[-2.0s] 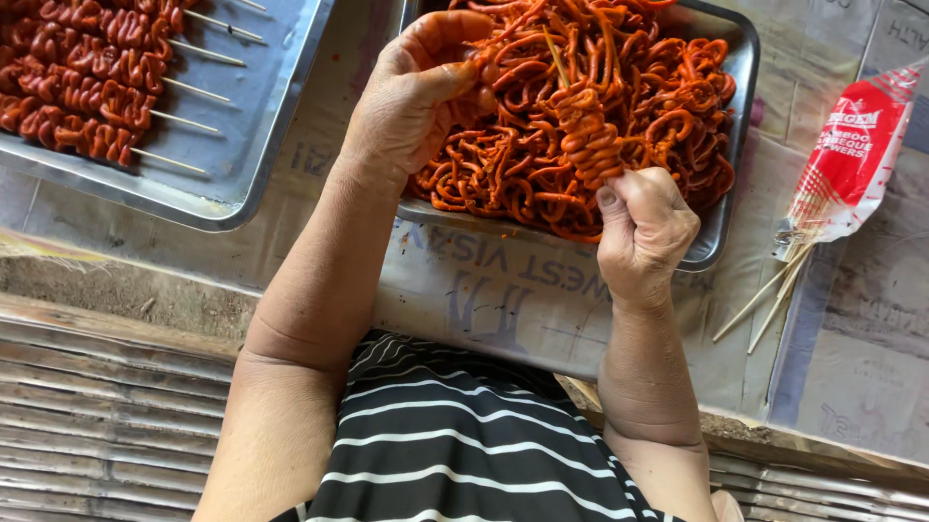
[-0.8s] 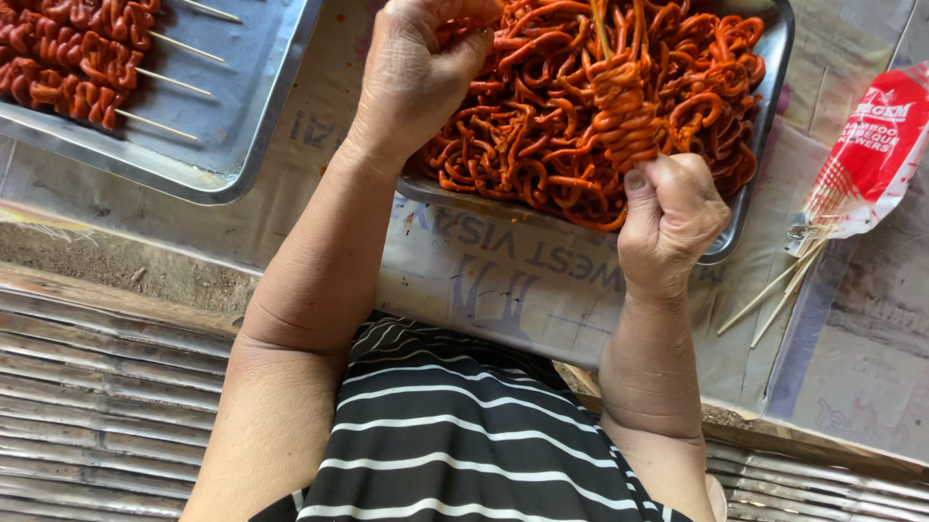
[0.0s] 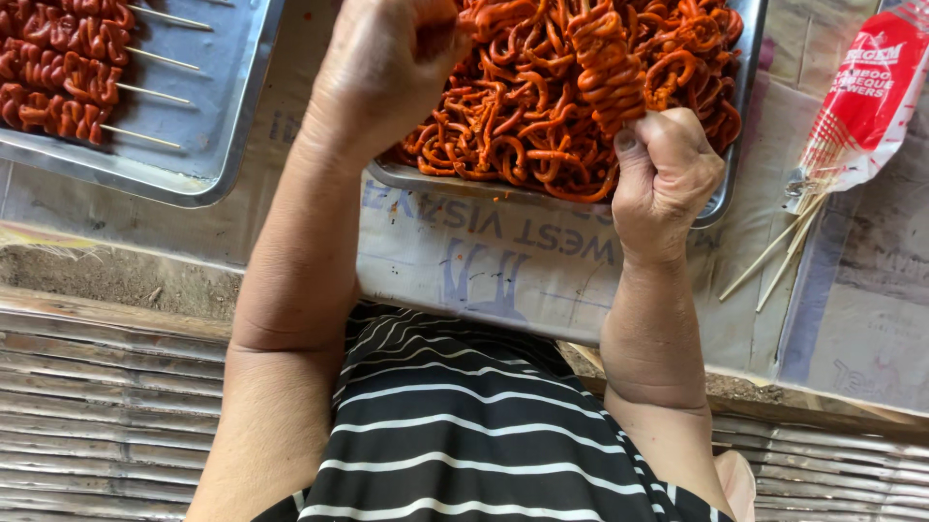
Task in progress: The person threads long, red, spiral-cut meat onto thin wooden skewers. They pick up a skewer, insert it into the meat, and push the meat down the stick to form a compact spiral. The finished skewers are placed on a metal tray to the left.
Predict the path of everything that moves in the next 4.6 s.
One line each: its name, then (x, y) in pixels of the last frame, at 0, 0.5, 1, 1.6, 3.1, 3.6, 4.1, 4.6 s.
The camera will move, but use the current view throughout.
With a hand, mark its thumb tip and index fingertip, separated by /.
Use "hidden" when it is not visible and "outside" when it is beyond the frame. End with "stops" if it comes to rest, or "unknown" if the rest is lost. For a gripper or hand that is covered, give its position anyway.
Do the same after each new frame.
wooden skewer with folded red meat: (607, 67) (678, 50) (659, 56) (593, 81) (642, 66) (576, 106) (554, 116) (553, 114)
long red meat strand: (491, 19) hidden hidden (441, 4) (462, 1) outside outside (492, 12)
right hand: (622, 124)/(626, 126) (679, 115)/(682, 109) (666, 120)/(669, 121) (609, 131)/(615, 124) (652, 121)/(652, 119) (604, 151)/(610, 147) (580, 156)/(587, 152) (581, 153)/(587, 148)

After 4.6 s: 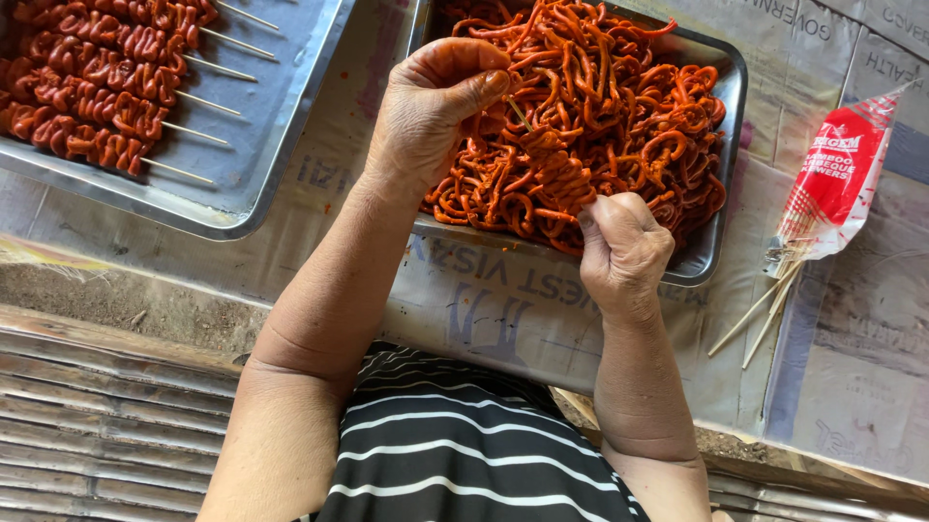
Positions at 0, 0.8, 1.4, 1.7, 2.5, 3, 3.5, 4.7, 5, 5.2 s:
long red meat strand: (508, 84) (514, 82) (520, 102) (513, 105) (497, 96) (497, 91) (504, 101) (513, 116) (509, 83) (509, 85)
left hand: (500, 75)/(498, 58) (487, 66)/(502, 58) (494, 87)/(500, 82) (492, 77)/(498, 51) (481, 73)/(481, 58) (481, 74)/(476, 56) (486, 81)/(489, 67) (491, 80)/(503, 68) (479, 71)/(492, 56) (483, 72)/(492, 55)

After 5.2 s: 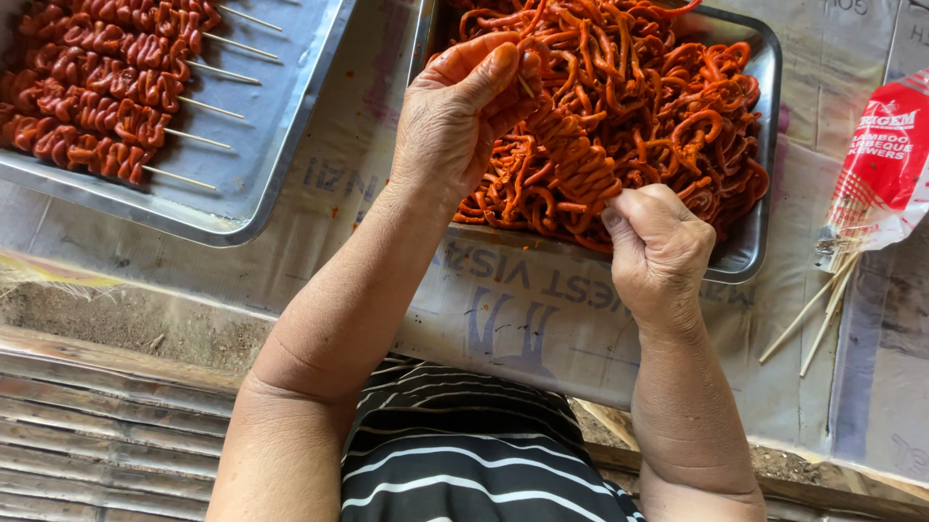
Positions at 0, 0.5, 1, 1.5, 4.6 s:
wooden skewer with folded red meat: (575, 155) (580, 156) (578, 153) (572, 152) (633, 124)
long red meat strand: (530, 70) (536, 80) (539, 93) (526, 80) (550, 46)
left hand: (501, 56)/(510, 38) (518, 65)/(523, 48) (532, 75)/(526, 45) (513, 60)/(512, 40) (536, 27)/(544, 14)
right hand: (609, 206)/(611, 202) (613, 200)/(618, 200) (609, 201)/(617, 200) (610, 202)/(615, 198) (653, 183)/(654, 191)

